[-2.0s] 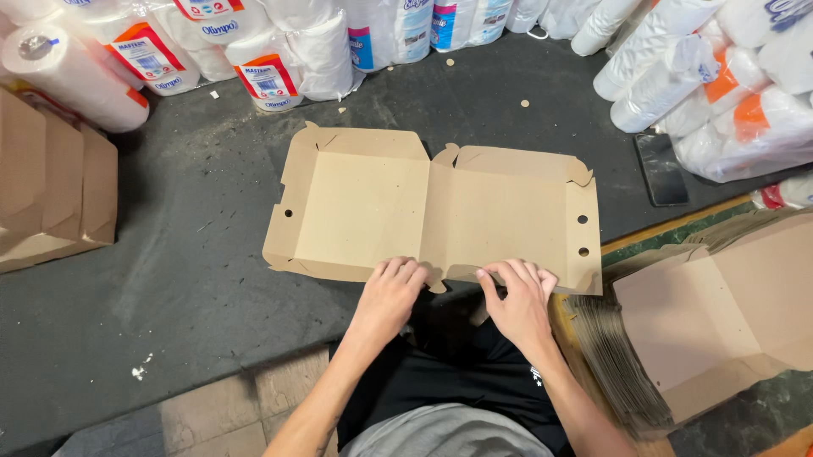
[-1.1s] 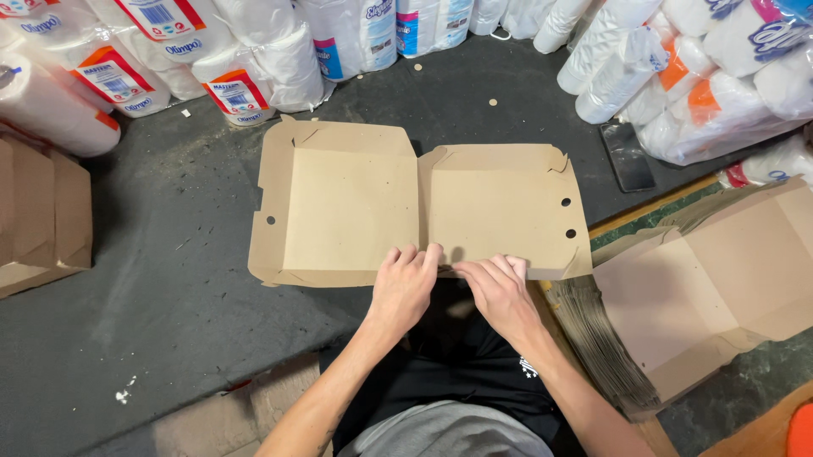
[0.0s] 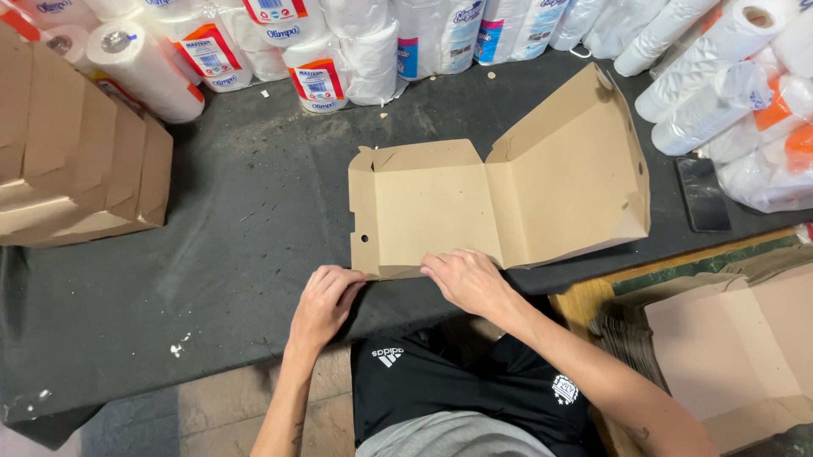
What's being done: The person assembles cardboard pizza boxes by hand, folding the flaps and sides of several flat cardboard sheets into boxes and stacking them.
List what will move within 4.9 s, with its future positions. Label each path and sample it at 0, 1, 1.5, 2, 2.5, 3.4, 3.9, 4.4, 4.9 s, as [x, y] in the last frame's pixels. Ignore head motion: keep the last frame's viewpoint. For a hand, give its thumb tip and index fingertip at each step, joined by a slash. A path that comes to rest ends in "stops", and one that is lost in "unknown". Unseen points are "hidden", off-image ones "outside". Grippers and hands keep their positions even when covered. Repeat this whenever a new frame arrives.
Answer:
brown cardboard pizza box: [498, 201] [469, 223] [459, 198] [461, 192] [447, 196] [460, 203] [446, 204] [449, 199] [441, 204]
left hand: [357, 284]/[366, 280] [346, 274]/[357, 264] [428, 281]/[421, 267] [488, 278]/[471, 268] [489, 283]/[479, 271] [422, 273]/[413, 278] [411, 263]/[403, 277] [411, 269]/[406, 276] [329, 291]/[329, 286]
right hand: [426, 270]/[427, 266] [434, 329]/[429, 337] [559, 260]/[549, 258] [554, 316]/[558, 308] [553, 291]/[550, 282] [465, 274]/[460, 259] [467, 272]/[460, 267] [452, 274]/[437, 268] [457, 318]/[452, 304]

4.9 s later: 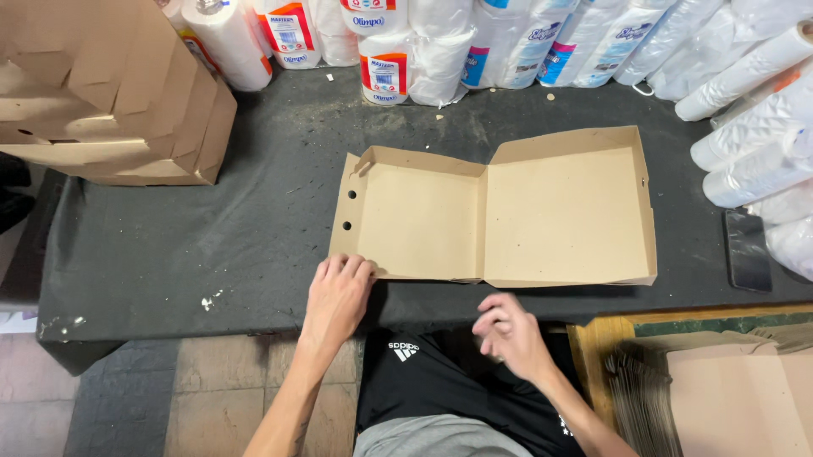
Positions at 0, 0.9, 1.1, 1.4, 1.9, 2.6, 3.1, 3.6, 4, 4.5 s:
brown cardboard pizza box: [493, 213] [488, 188] [485, 213] [470, 216] [476, 216] [479, 214] [481, 215] [480, 218] [453, 224] [268, 241]
left hand: [369, 277]/[369, 272] [511, 292]/[517, 286] [506, 283]/[496, 279] [409, 288]/[413, 266] [387, 269]/[391, 269] [416, 264]/[413, 263] [379, 215]/[404, 224] [439, 243]/[416, 234] [390, 266]/[367, 243] [245, 297]/[211, 306]
right hand: [486, 327]/[483, 312] [514, 295]/[519, 270] [534, 291]/[529, 284] [522, 289]/[526, 300] [514, 285]/[515, 285] [506, 284]/[508, 284] [583, 243]/[556, 240] [535, 258]/[539, 247] [495, 290]/[510, 259] [482, 283]/[483, 273]

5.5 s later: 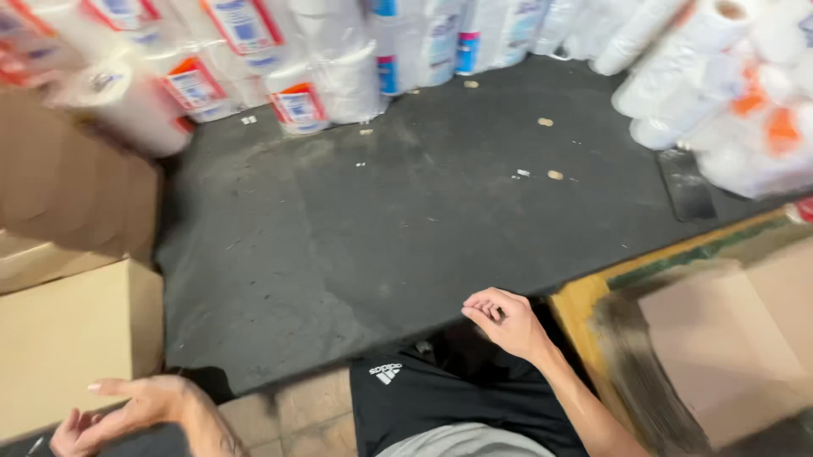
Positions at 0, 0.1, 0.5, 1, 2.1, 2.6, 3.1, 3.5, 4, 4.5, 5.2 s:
brown cardboard pizza box: [737, 324] [737, 324] [786, 303] [812, 305] [801, 297] [655, 269] [565, 252] [392, 278] [413, 250] [438, 241] [449, 229]
left hand: [101, 391]/[84, 412] [197, 334]/[190, 349] [419, 332]/[412, 335] [416, 338]/[406, 345] [418, 330]/[410, 336] [420, 329]/[412, 334] [418, 334]/[411, 341] [415, 354]/[412, 342] [423, 340]/[428, 324] [426, 313]/[429, 313] [445, 300]/[442, 292]
right hand: [469, 311]/[469, 310] [506, 317]/[508, 316] [645, 336]/[655, 335] [694, 352]/[685, 342] [711, 336]/[715, 334] unknown

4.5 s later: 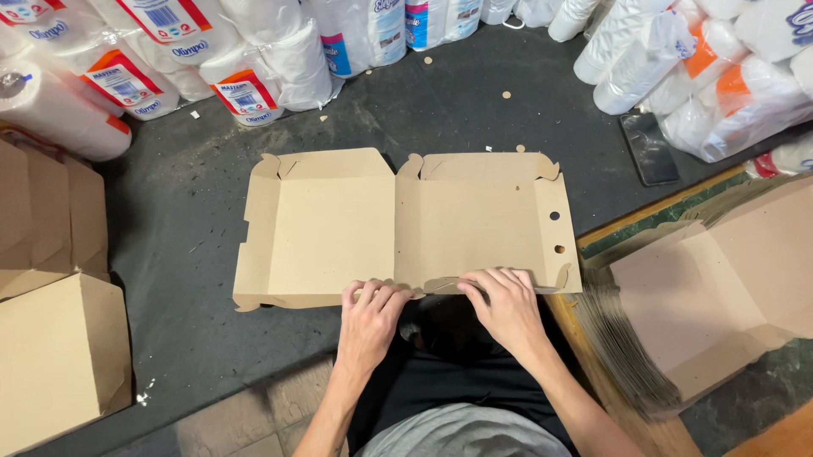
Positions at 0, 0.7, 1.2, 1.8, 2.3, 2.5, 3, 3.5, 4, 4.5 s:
brown cardboard pizza box: [404, 228] [416, 216] [454, 190] [458, 185] [452, 191] [428, 205] [424, 207] [423, 179] [404, 191] [403, 189]
left hand: [407, 298]/[410, 298] [427, 283]/[423, 275] [354, 301]/[348, 293] [338, 292]/[344, 285] [360, 280]/[359, 269] [344, 270]/[340, 264] [344, 277]/[369, 262] [442, 260]/[428, 251] [454, 259]/[443, 255] [448, 277]/[448, 258]
right hand: [463, 287]/[462, 282] [466, 280]/[463, 284] [484, 252]/[483, 252] [396, 266]/[397, 266] [395, 281]/[394, 278] [391, 320]/[390, 322] [519, 247]/[517, 251] [479, 324]/[484, 270] [558, 287]/[556, 279] [525, 275]/[521, 257]

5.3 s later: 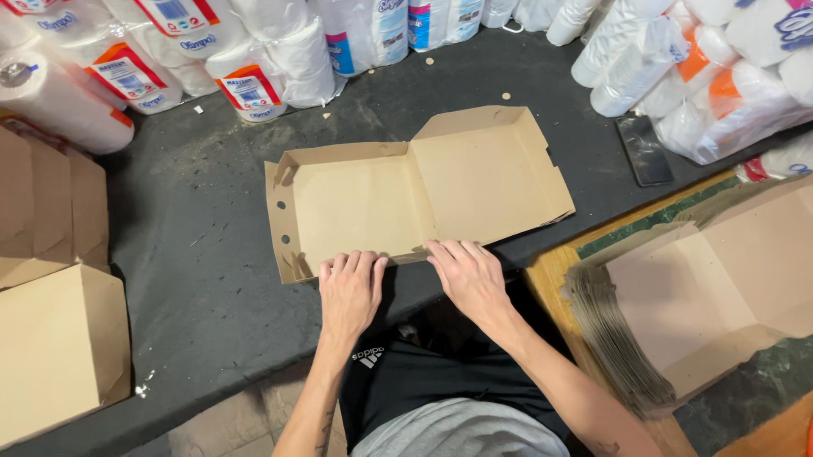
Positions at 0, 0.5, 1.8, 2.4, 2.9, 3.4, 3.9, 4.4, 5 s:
brown cardboard pizza box: [419, 193] [412, 195] [403, 203] [373, 175] [365, 163] [368, 164] [380, 162] stops
left hand: [387, 260]/[378, 264] [385, 257]/[372, 262] [317, 285]/[299, 280] [371, 345]/[391, 307] [435, 286]/[433, 276] [298, 304]/[306, 290] [318, 303]/[324, 295] [355, 290]/[353, 279] [345, 297]/[345, 286]
right hand: [429, 259]/[426, 244] [439, 263]/[432, 261] [407, 327]/[413, 312] [449, 180]/[450, 153] [437, 289]/[437, 275] [414, 291]/[421, 292] [453, 277]/[459, 277] [449, 272]/[456, 272] [439, 201]/[444, 175]

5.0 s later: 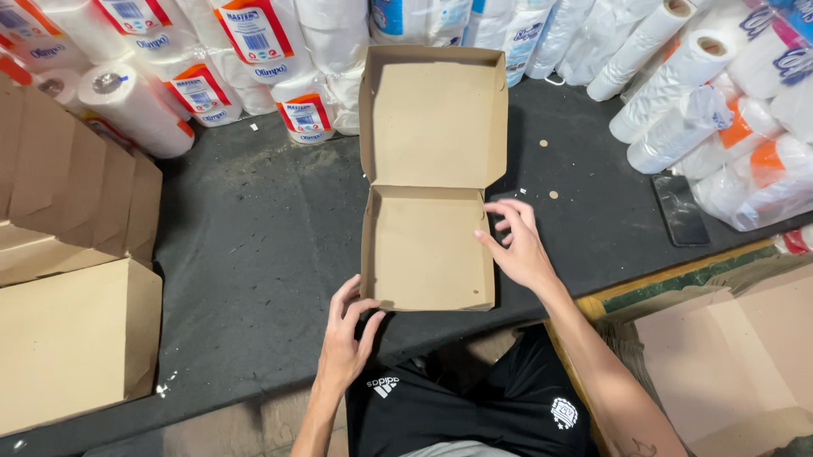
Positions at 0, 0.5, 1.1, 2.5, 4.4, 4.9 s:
brown cardboard pizza box: [429, 187] [430, 195] [431, 250] hidden hidden hidden
left hand: [379, 317]/[379, 306] [375, 313]/[380, 311] [360, 286]/[366, 289] unknown
right hand: [479, 233]/[485, 209] [492, 222]/[497, 195] [492, 244]/[495, 231] [448, 273]/[451, 276] [651, 367]/[654, 359] [654, 347]/[647, 340]

